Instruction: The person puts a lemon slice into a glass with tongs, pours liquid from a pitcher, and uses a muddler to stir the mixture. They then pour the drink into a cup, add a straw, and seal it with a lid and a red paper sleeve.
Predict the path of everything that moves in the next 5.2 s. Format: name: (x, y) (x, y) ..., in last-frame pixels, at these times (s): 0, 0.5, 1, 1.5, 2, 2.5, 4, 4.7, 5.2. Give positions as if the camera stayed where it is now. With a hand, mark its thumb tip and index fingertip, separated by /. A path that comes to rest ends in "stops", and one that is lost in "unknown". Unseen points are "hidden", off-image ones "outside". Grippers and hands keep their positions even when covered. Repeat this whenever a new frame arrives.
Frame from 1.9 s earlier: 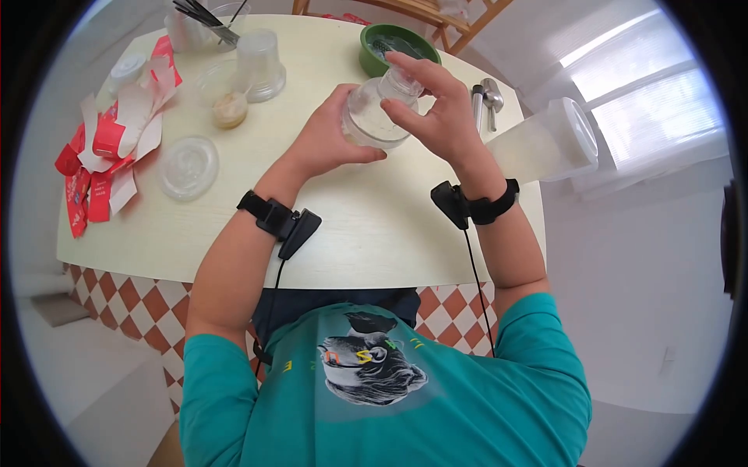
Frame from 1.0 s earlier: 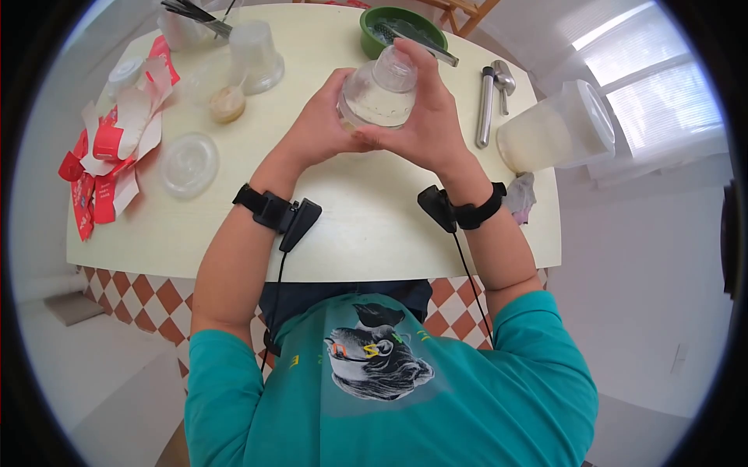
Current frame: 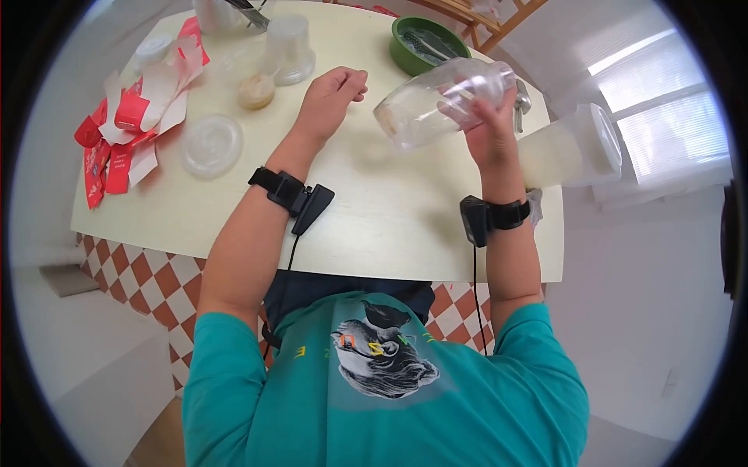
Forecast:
clear shaker body: (423, 111) (441, 121) (395, 111) (393, 111) (394, 113) (396, 114) (401, 125) stops
clear domed shaker lid: (489, 84) (502, 87) (420, 83) (415, 85) (417, 85) (421, 87) (428, 100) (478, 116) (477, 104)
left hand: (361, 73)/(369, 81) (375, 81)/(371, 85) (407, 151)/(400, 81) (404, 147)/(397, 84) (404, 149)/(398, 85) (406, 148)/(400, 85) (412, 160)/(411, 92) (406, 163)/(407, 91) unknown
right hand: (470, 101)/(490, 67) (462, 119)/(512, 65) (386, 132)/(437, 51) (381, 131)/(432, 53) (382, 130)/(436, 53) (385, 132)/(446, 54) (395, 148)/(451, 66) (461, 132)/(503, 98) (469, 125)/(499, 90)

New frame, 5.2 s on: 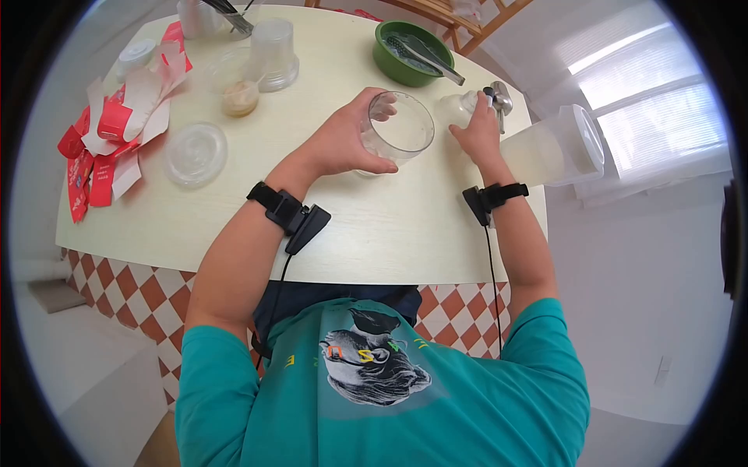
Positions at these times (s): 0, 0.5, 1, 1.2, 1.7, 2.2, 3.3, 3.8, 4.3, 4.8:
clear shaker body: (391, 132) (391, 132) (398, 132) (398, 128) (416, 122) hidden (419, 120) (420, 119) (420, 116) (427, 113)
clear domed shaker lid: (459, 107) (471, 92) stops
clear plastic cup: (273, 51) (273, 51) (273, 51) (273, 51) (273, 51) (278, 48) (376, 96) (368, 107) (355, 98) (354, 103)
right hand: (452, 129)/(482, 93) (469, 105)/(488, 82) (400, 165)/(429, 80) (395, 155)/(428, 79) (406, 143)/(438, 89) unknown

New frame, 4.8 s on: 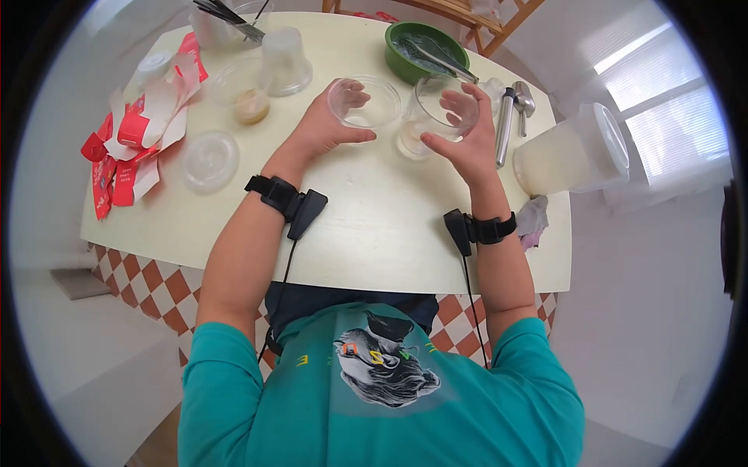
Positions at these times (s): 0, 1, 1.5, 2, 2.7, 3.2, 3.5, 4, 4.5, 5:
clear shaker body: (435, 116) (395, 76) (385, 66) (401, 76) (441, 103) stops
left hand: (374, 136)/(360, 86) (376, 146)/(368, 95) stops
right hand: (419, 137)/(458, 87) (416, 91)/(363, 68) (384, 105)/(342, 94) (408, 103)/(356, 77) (427, 116)/(468, 85) (425, 120)/(470, 89) (474, 122)/(506, 103) (480, 92)/(505, 74) (483, 101)/(497, 100) (505, 93)/(519, 103)

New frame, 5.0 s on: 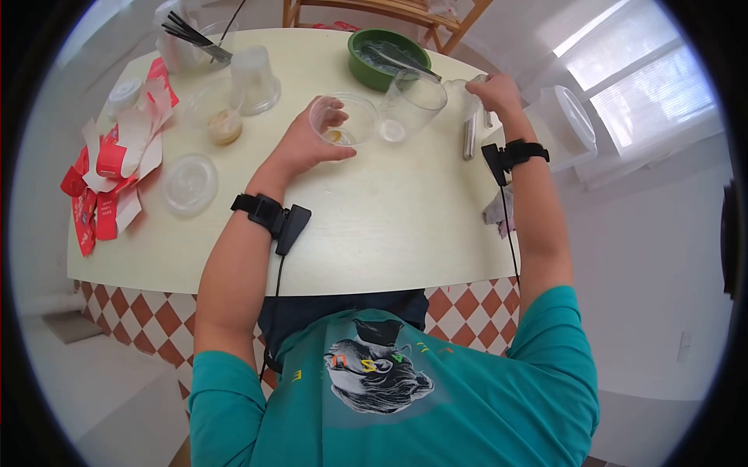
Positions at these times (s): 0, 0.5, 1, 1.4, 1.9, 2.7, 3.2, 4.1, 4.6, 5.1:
clear shaker body: (409, 105) (409, 105) (408, 103) (415, 114) (457, 102) (458, 83) stops
clear domed shaker lid: (463, 93) (437, 70) (430, 77) (438, 87) (482, 78) (480, 59) stops
left hand: (352, 153)/(341, 105) (352, 153)/(342, 107) (353, 153)/(343, 107) (353, 154)/(342, 107) (354, 154)/(343, 108) (355, 155)/(344, 108) (353, 158)/(344, 107) (353, 163)/(342, 114) (257, 152)/(243, 115) (203, 192)/(177, 151)
right hand: (468, 88)/(483, 96) (443, 70)/(452, 57) (420, 74)/(431, 55) (425, 80)/(436, 59) (468, 69)/(494, 58) (472, 52)/(497, 48) (353, 154)/(378, 79) (354, 156)/(368, 89) (361, 148)/(375, 91) (362, 148)/(375, 92)

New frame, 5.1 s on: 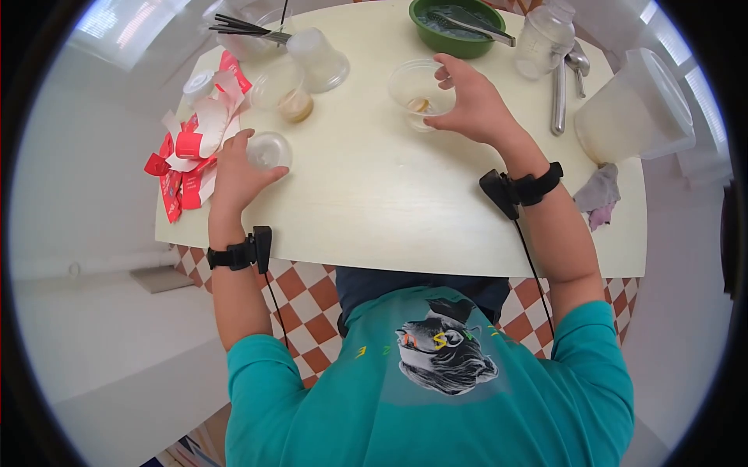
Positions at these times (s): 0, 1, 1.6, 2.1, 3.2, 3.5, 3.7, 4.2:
left hand: (275, 167)/(247, 133) (257, 159)/(248, 140) (246, 152)/(242, 153) (249, 133)/(246, 124) (251, 151)/(240, 145) (291, 182)/(285, 175) (280, 178)/(276, 174) (258, 163)/(258, 157)

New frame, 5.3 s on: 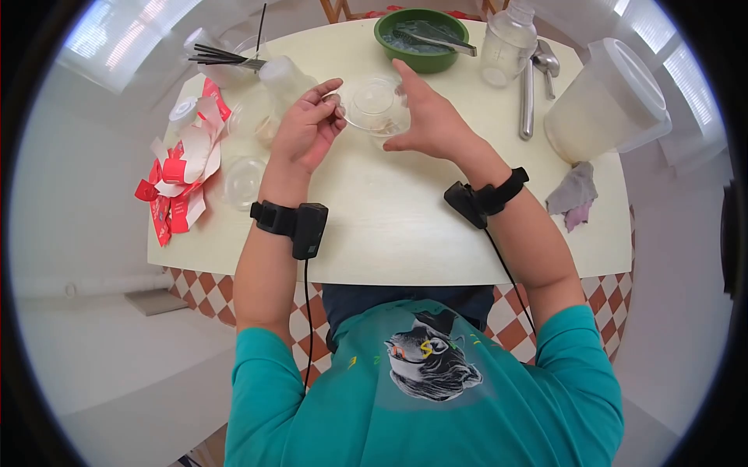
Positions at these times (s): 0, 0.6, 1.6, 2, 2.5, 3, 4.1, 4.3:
clear plastic cup: (381, 119) (384, 122) (381, 113) (384, 105) (386, 105) (389, 106) (389, 114) (389, 115)
clear plastic cup lid: (374, 103) (381, 107) (382, 102) (386, 96) (388, 96) (390, 96) (390, 102) (389, 102)
black straw: hidden hidden hidden (218, 60) (230, 62) (269, 12) (370, 54) (387, 78)
left hand: (333, 99)/(338, 82) (359, 112)/(360, 97) (361, 103)/(355, 79) (206, 56)/(194, 58) (211, 53)/(207, 58) (201, 7)/(204, 10) (333, 2)/(325, 7) (366, 49)/(360, 44)
right hand: (386, 145)/(400, 64) (378, 142)/(397, 76) (376, 123)/(387, 82) (380, 118)/(394, 76) (379, 121)/(393, 78) (379, 122)/(401, 68) stops

